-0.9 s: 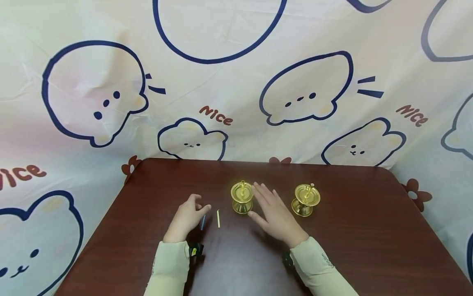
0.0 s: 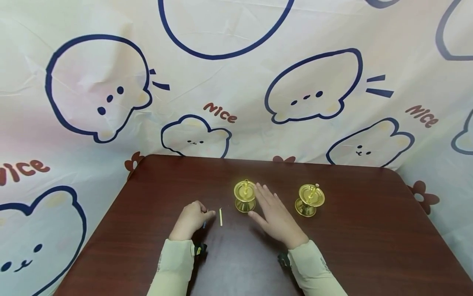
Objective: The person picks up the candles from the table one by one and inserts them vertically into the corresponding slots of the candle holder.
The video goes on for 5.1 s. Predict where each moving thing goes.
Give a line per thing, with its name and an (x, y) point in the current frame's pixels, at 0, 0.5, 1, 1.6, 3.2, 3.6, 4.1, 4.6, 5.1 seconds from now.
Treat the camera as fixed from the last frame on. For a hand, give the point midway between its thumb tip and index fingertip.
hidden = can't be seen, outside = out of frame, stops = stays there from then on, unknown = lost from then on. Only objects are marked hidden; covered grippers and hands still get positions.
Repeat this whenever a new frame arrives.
thin blue candle: (205, 223) (205, 222) hidden hidden hidden (211, 212) (215, 205) (217, 201) (219, 196)
left hand: (205, 214) (203, 216) (203, 216) (199, 217) (202, 206) (207, 203) (210, 198) (212, 194) (214, 189)

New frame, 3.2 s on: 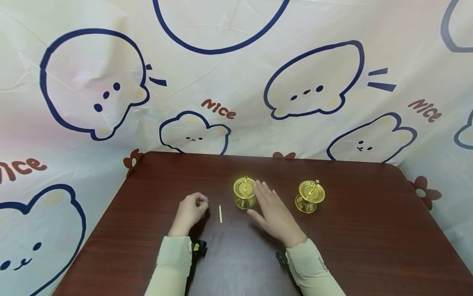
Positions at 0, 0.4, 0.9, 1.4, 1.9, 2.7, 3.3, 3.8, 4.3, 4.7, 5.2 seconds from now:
thin blue candle: hidden (210, 209) (214, 203) (216, 198) (218, 194) (227, 185) (233, 175) (239, 171) (244, 171) stops
left hand: (202, 203) (206, 201) (209, 195) (211, 191) (213, 187) (222, 179) (228, 169) (233, 164) (239, 165) (240, 165) (242, 167)

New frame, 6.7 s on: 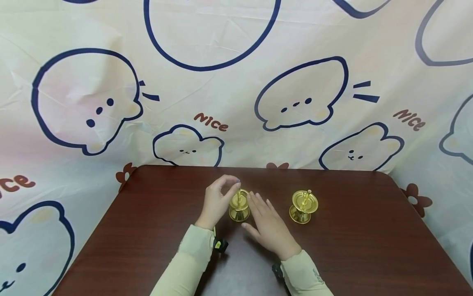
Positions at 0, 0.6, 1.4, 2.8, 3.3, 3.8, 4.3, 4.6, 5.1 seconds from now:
left hand: (235, 183) (235, 183) (235, 182) (226, 184) (217, 186) (213, 195) (211, 200) (212, 205) (211, 209)
right hand: (240, 210) (240, 210) (240, 210) (240, 209) (241, 208) (247, 202) (255, 195) (260, 196) (281, 193)

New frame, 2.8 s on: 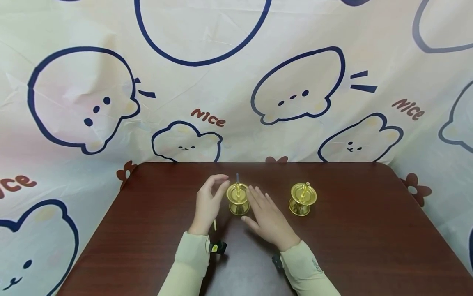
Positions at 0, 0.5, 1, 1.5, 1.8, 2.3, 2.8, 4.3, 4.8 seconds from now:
left hand: (224, 179) (216, 182) (212, 190) (210, 196) (211, 200) (210, 204) (209, 208) (211, 214) (211, 214)
right hand: (239, 204) (240, 203) (245, 196) (253, 190) (258, 190) (279, 187) (300, 185) (302, 198) (302, 199)

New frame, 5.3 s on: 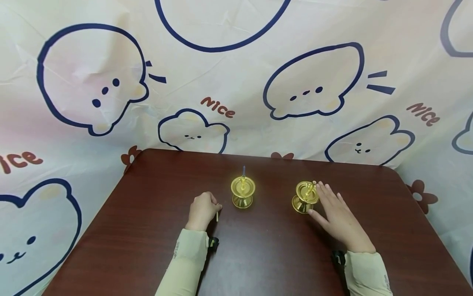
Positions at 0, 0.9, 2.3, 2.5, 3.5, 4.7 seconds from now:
thin yellow candle: (217, 215) hidden (219, 205) (220, 200) (226, 192) (250, 198)
left hand: (214, 207) (210, 209) (214, 196) (216, 191) (221, 184) (245, 191)

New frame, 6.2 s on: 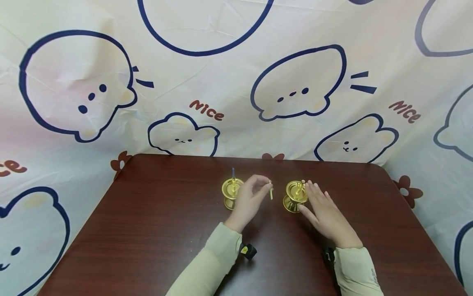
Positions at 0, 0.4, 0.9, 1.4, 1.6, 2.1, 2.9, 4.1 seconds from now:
thin yellow candle: (271, 192) (276, 187) (281, 182) (289, 179) (291, 177) (297, 175) (302, 174) (303, 176)
left hand: (267, 184) (273, 180) (277, 176) (285, 171) (287, 170) (293, 168) (297, 166) (299, 169)

